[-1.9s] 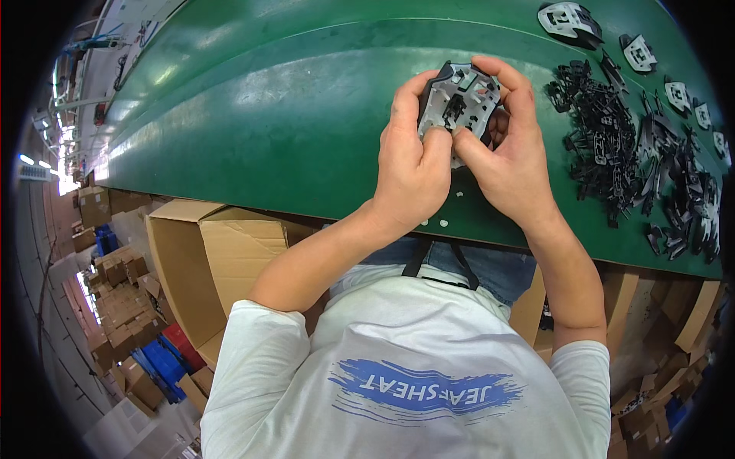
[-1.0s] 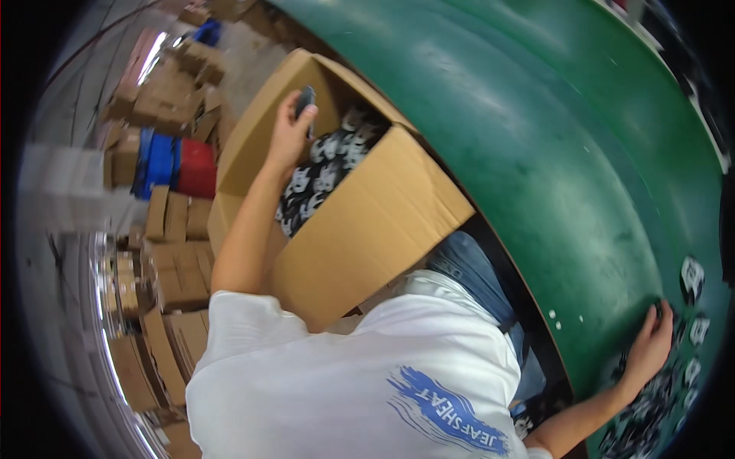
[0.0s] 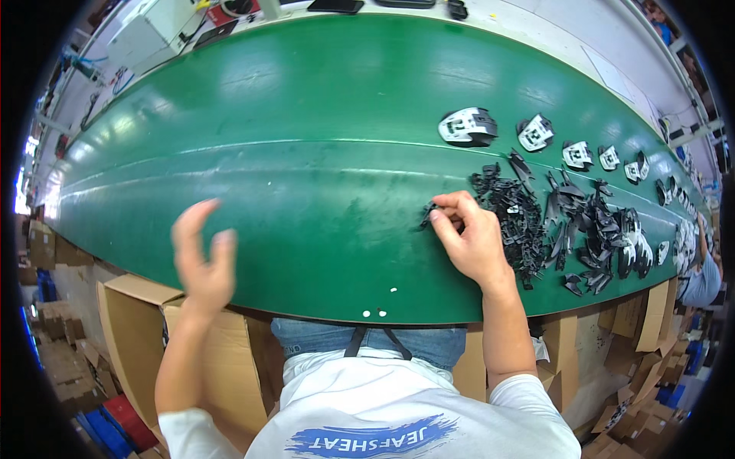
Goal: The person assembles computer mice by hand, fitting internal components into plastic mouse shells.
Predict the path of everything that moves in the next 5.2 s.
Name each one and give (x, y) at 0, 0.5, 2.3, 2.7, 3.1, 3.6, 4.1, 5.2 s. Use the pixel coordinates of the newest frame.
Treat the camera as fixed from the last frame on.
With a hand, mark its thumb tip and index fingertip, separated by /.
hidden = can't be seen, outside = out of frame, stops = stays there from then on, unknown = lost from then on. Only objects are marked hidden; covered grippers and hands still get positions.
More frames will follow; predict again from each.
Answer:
black and grey mouse shell: (467, 126) (459, 112) (385, 268) (383, 272) (373, 268) (311, 302) (155, 360) hidden
black and grey mouse shell: (535, 132) (535, 132) (535, 132) (535, 132) (535, 132) (535, 132) (535, 132) (502, 120)
small black plastic insert: (428, 215) (450, 207) (385, 265) (383, 265) (374, 265) (312, 295) hidden hidden
left hand: (220, 234)/(210, 203) (463, 128)/(459, 102) (384, 279)/(388, 241) (374, 282)/(378, 235) (359, 276)/(366, 236) (279, 279)/(302, 251) (164, 357)/(148, 351) (500, 131)/(489, 92)
right hand: (437, 214)/(439, 200) (455, 208)/(458, 195) (405, 274)/(402, 259) (395, 282)/(402, 219) (381, 278)/(389, 218) (357, 306)/(351, 227) (491, 182)/(493, 166) (457, 249)/(468, 246)

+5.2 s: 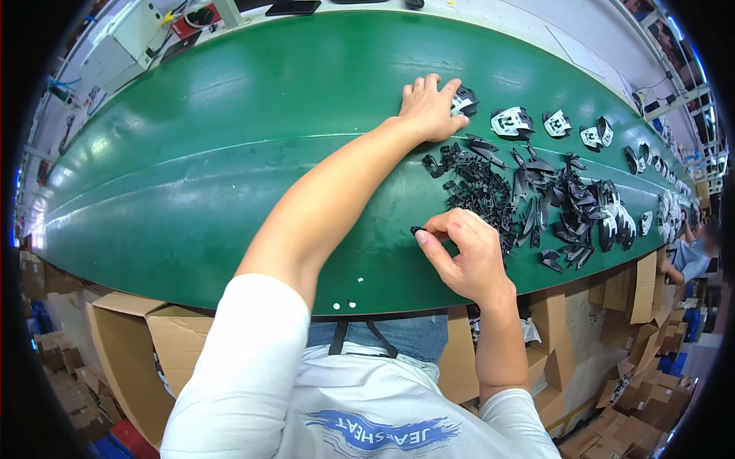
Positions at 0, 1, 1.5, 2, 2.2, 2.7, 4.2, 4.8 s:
black and grey mouse shell: (462, 103) (341, 239) (351, 243) (349, 247) (352, 248) (353, 245) (152, 304) (189, 416)
small black plastic insert: (418, 232) (353, 229) (354, 242) (352, 242) (354, 246) (355, 244) (158, 294) hidden
left hand: (465, 116)/(451, 78) (325, 261)/(333, 202) (360, 273)/(342, 215) (344, 260)/(346, 221) (346, 263)/(346, 223) (344, 263)/(339, 222) (139, 309)/(143, 280) (194, 409)/(181, 416)
right hand: (423, 235)/(433, 232) (358, 223)/(365, 226) (358, 243)/(365, 245) (370, 258)/(378, 228) (363, 264)/(383, 216) (365, 260)/(380, 208) (427, 163)/(432, 135) (422, 157)/(421, 147)

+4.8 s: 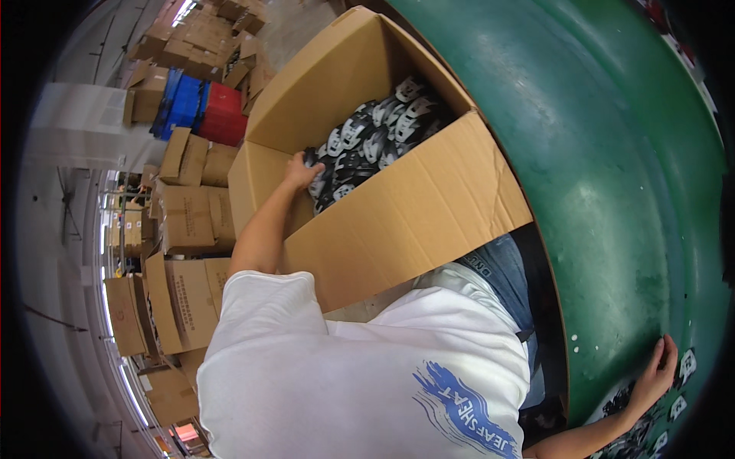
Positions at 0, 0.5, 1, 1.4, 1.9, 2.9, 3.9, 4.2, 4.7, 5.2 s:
black and grey mouse shell: (687, 365) (687, 365) hidden (672, 352) (655, 366) (663, 353) (659, 355) (640, 340) (335, 112) hidden
small black plastic insert: hidden (652, 343) (655, 361) (662, 379) (656, 361) (658, 343) (655, 344) (637, 329) hidden hidden
left hand: (323, 164)/(303, 151) (553, 69)/(559, 49) unknown
right hand: (663, 346)/(668, 338) (644, 349)/(649, 345) (644, 370)/(649, 366) (663, 385)/(666, 385) (659, 362)/(660, 368) (648, 358)/(679, 347) (645, 353)/(681, 342) (622, 359)/(663, 327) (653, 363)/(662, 356) (660, 350)/(675, 335)

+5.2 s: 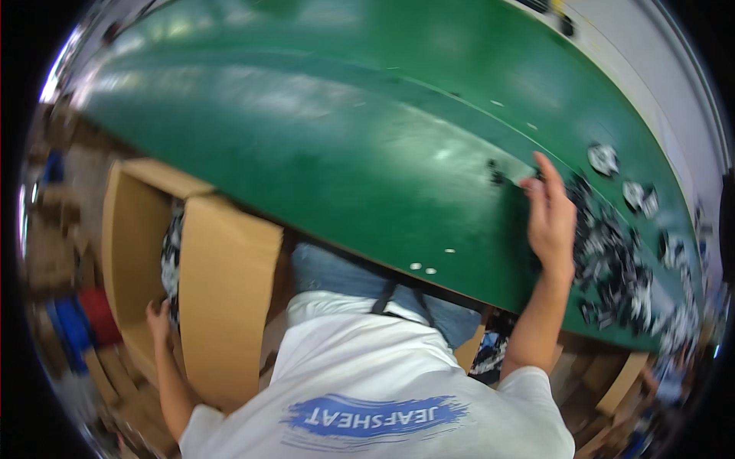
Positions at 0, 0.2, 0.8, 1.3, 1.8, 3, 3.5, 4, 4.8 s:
black and grey mouse shell: (603, 158) (603, 158) (617, 164) (559, 133) (536, 187) (529, 199) (509, 195) (519, 197) (532, 205)
small black plastic insert: hidden (552, 189) (546, 200) (559, 191) (547, 194) hidden hidden hidden (528, 207)
left hand: (164, 297)/(150, 294) (151, 191)/(142, 178) (606, 161)/(620, 142) (539, 95)/(551, 110) (519, 160)/(533, 152) (533, 209)/(527, 165) (496, 220)/(511, 165) (509, 215)/(516, 165) (520, 231)/(531, 157)
right hand: (538, 182)/(541, 156) (548, 194)/(554, 174) (540, 211)/(546, 195) (560, 200)/(566, 191) (549, 203)/(553, 194) (531, 206)/(540, 200) (513, 212)/(521, 210) (525, 206)/(535, 199) (534, 212)/(547, 211)

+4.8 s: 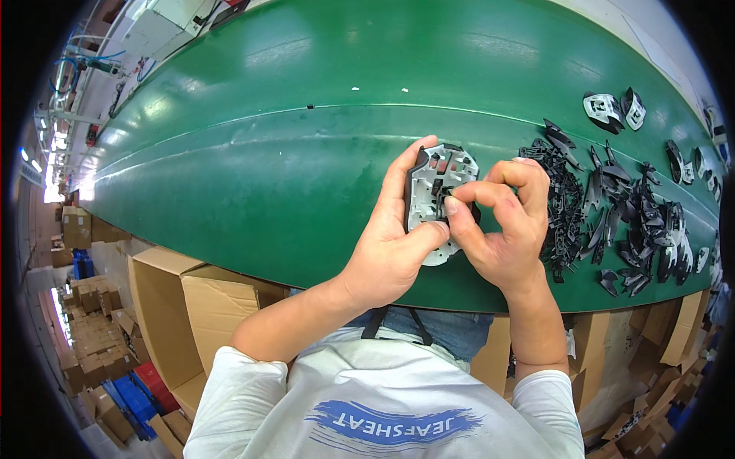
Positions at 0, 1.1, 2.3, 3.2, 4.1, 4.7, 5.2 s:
black and grey mouse shell: (441, 197) (437, 198) (438, 195) (168, 324) hidden hidden hidden
black and grey mouse shell: (603, 111) (603, 111) (603, 111) (603, 111) (603, 111) (567, 91) (450, 164)
small black plastic insert: hidden hidden hidden hidden (458, 201) (442, 209) (476, 162)
left hand: (440, 231)/(429, 139) (426, 218)/(428, 163) (411, 217)/(410, 156) (175, 329)/(162, 312) (142, 242)/(135, 228) (571, 103)/(566, 65) (416, 135)/(450, 120)
right hand: (457, 201)/(466, 196) (450, 210)/(459, 205) (442, 216)/(448, 146) (543, 157)/(538, 136) (457, 212)/(460, 195) (463, 213)/(464, 204) (486, 178)/(492, 171)

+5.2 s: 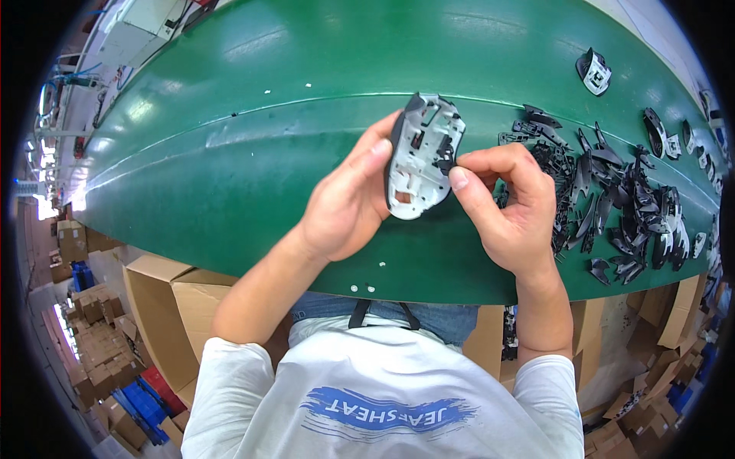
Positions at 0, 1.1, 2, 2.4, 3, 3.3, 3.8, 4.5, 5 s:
black and grey mouse shell: (423, 156) (429, 188) (416, 183) (419, 187) (413, 184) (420, 194) (417, 194) (413, 201) (422, 195)
small black plastic insert: (444, 156) (428, 183) (417, 180) (420, 189) (413, 183) (419, 194) (417, 196) (416, 196) (423, 203)
left hand: (376, 133)/(417, 111) (400, 169)/(432, 151) (415, 200)/(409, 153) (421, 208)/(416, 159) (409, 207)/(407, 158) (417, 225)/(415, 165) (411, 216)/(414, 169) (400, 208)/(405, 171) (402, 215)/(399, 160)
right hand: (456, 173)/(462, 165) (448, 185)/(450, 178) (443, 188)/(444, 178) (444, 187)/(447, 179) (438, 190)/(442, 182) (447, 188)/(450, 183) (442, 196)/(442, 184) (434, 206)/(425, 172) (428, 211)/(439, 134)

